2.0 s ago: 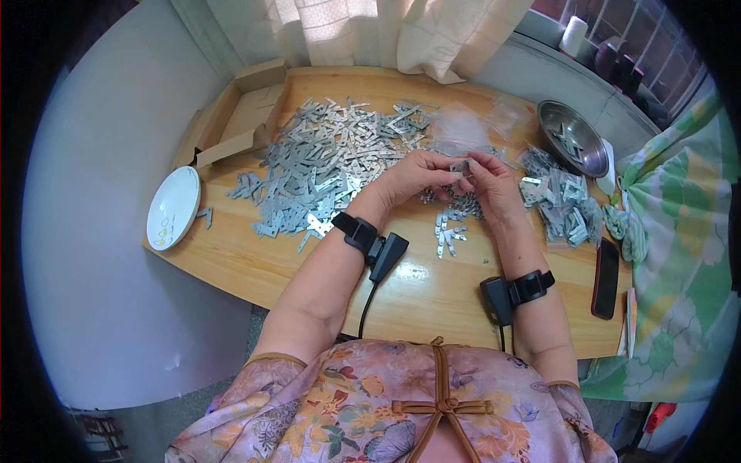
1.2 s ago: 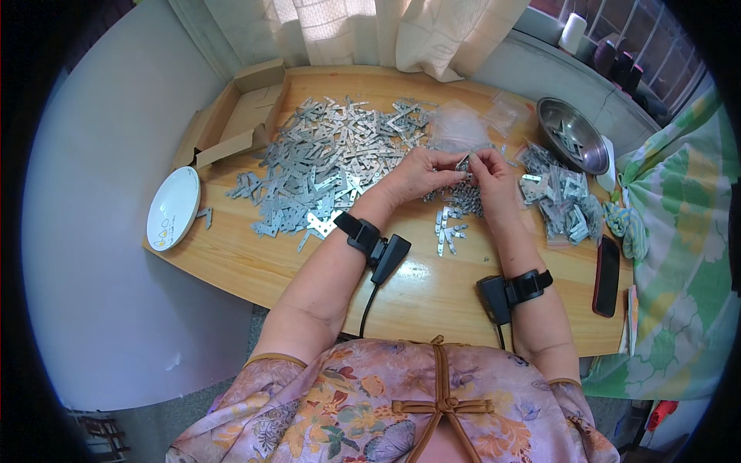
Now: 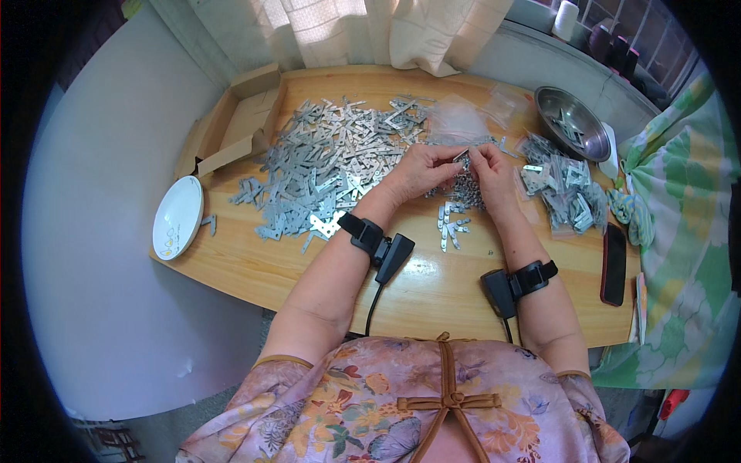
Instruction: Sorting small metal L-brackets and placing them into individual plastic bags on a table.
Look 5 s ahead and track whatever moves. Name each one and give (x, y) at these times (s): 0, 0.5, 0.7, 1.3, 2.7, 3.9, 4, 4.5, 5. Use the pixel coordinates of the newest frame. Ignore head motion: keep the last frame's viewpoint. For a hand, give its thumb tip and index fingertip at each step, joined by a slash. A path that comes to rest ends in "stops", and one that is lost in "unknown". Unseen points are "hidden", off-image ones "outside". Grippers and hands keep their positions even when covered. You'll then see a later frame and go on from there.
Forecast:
silver metal L-bracket: (460, 155) (459, 155) (460, 156) (449, 147) (448, 146) (450, 165) stops
left hand: (460, 166)/(469, 149) (459, 167)/(468, 150) (460, 168)/(469, 151) (449, 155)/(457, 150) (444, 147)/(448, 156) (451, 154)/(459, 163) stops
right hand: (474, 148)/(470, 161) (470, 150)/(467, 163) (471, 151)/(469, 165) (466, 160)/(467, 167) stops

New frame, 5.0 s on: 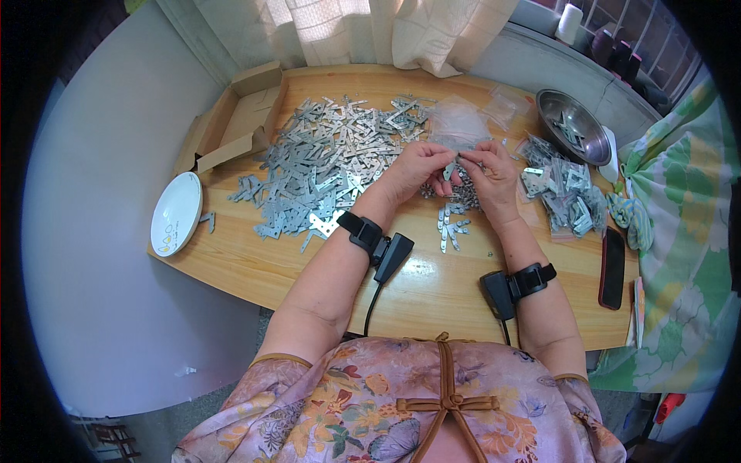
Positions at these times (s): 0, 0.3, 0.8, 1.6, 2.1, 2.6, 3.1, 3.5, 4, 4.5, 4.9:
silver metal L-bracket: (450, 167) (451, 166) (451, 166) (451, 166) (454, 166) (467, 151) (473, 149) (469, 151) stops
left hand: (452, 153)/(460, 163) (454, 155)/(461, 165) (454, 152)/(461, 161) (453, 152)/(462, 163) (454, 158)/(463, 166) (462, 162)/(472, 159) (466, 165)/(475, 151) (461, 163)/(469, 148) stops
right hand: (465, 163)/(468, 155) (466, 161)/(470, 154) (468, 160)/(469, 153) (466, 162)/(466, 154) (466, 159)/(466, 147) (472, 153)/(480, 144) (476, 152)/(478, 155) (474, 151)/(475, 155) (474, 148)/(468, 158) stops

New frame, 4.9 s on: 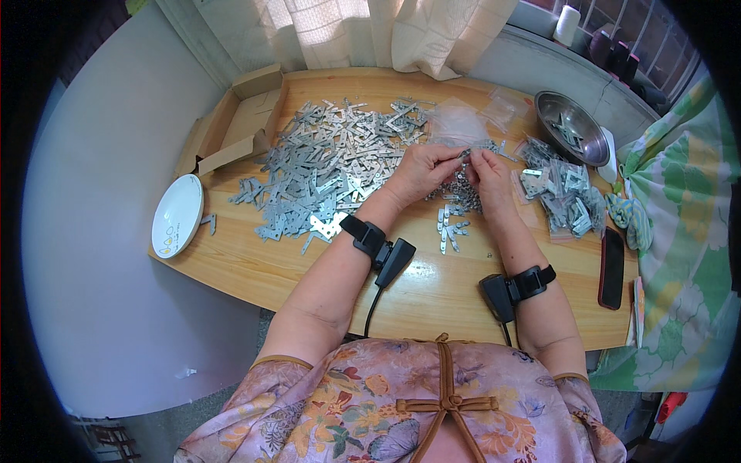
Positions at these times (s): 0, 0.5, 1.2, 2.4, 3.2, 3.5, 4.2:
silver metal L-bracket: (465, 154) (466, 154) (465, 153) (453, 144) (459, 151) (457, 148) (454, 154)
left hand: (459, 163)/(466, 152) (459, 164)/(468, 152) (460, 164)/(466, 151) (441, 150)/(445, 141) (448, 152)/(447, 154) (448, 155)/(453, 156) (448, 149)/(447, 160)
right hand: (474, 150)/(465, 165) (470, 152)/(465, 165) (472, 152)/(464, 163) (467, 179)/(468, 179) (470, 157)/(470, 155) (471, 157)/(471, 154) (463, 164)/(466, 159)

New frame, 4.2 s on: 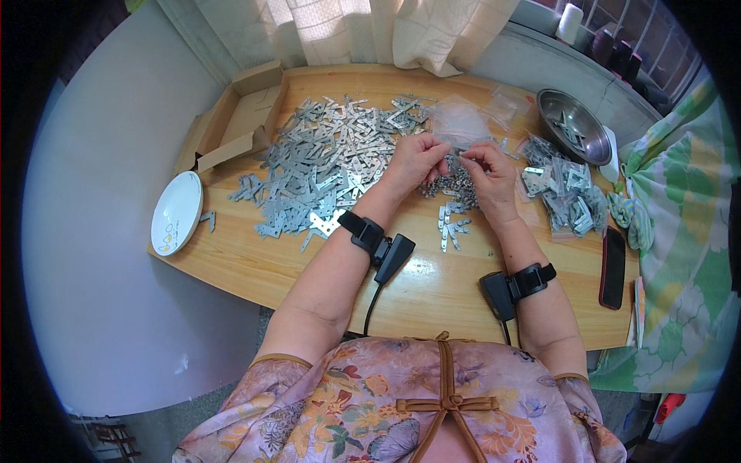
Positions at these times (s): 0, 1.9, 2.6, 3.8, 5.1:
left hand: (449, 146)/(448, 157) (454, 155)/(456, 164) (460, 156)/(463, 156) (453, 149)/(450, 152) (448, 143)/(447, 149)
right hand: (465, 161)/(467, 156) (463, 162)/(469, 153) (470, 151)/(476, 137) (457, 162)/(474, 131) (459, 162)/(472, 132)

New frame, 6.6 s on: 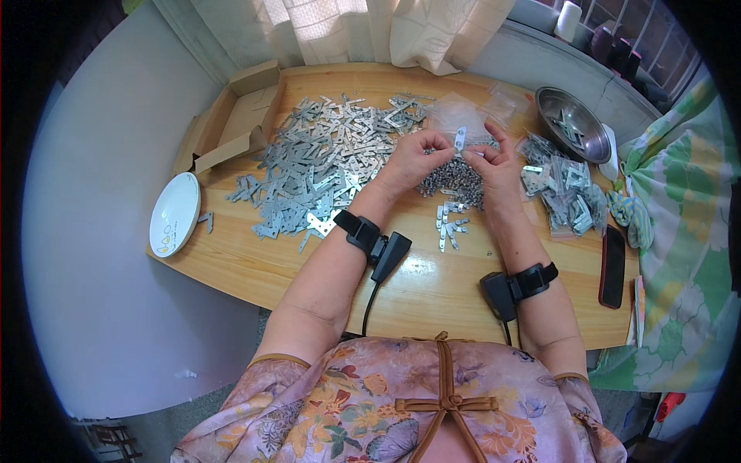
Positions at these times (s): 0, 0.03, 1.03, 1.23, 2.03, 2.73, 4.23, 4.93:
silver metal L-bracket: (460, 142) (459, 142) (456, 148) (456, 148) (460, 139) (459, 137) (433, 134) (440, 137)
right hand: (466, 155)/(485, 125) (467, 155)/(486, 125) (462, 155)/(470, 126) (458, 160)/(464, 129) (464, 149)/(467, 125) (468, 147)/(471, 130) (465, 163)/(467, 159) (462, 159)/(467, 155)

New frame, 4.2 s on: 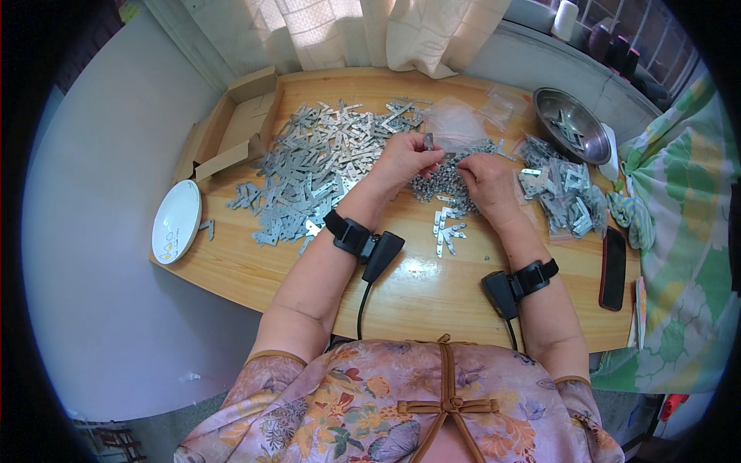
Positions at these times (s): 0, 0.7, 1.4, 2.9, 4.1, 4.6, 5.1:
silver metal L-bracket: (430, 142) (436, 145) (441, 147) (442, 146) (445, 140) (445, 145) (443, 147)
left hand: (442, 152)/(444, 151) (445, 154)/(445, 152) (445, 155)/(450, 148) (448, 154)/(451, 147) (450, 148)/(456, 140) (447, 159)/(452, 150) (449, 158)/(454, 151)
right hand: (462, 171)/(464, 166) (459, 167)/(463, 163) (469, 158)/(471, 153) (461, 167)/(463, 162) (464, 158)/(468, 154) (457, 167)/(463, 162) (457, 166)/(461, 158)

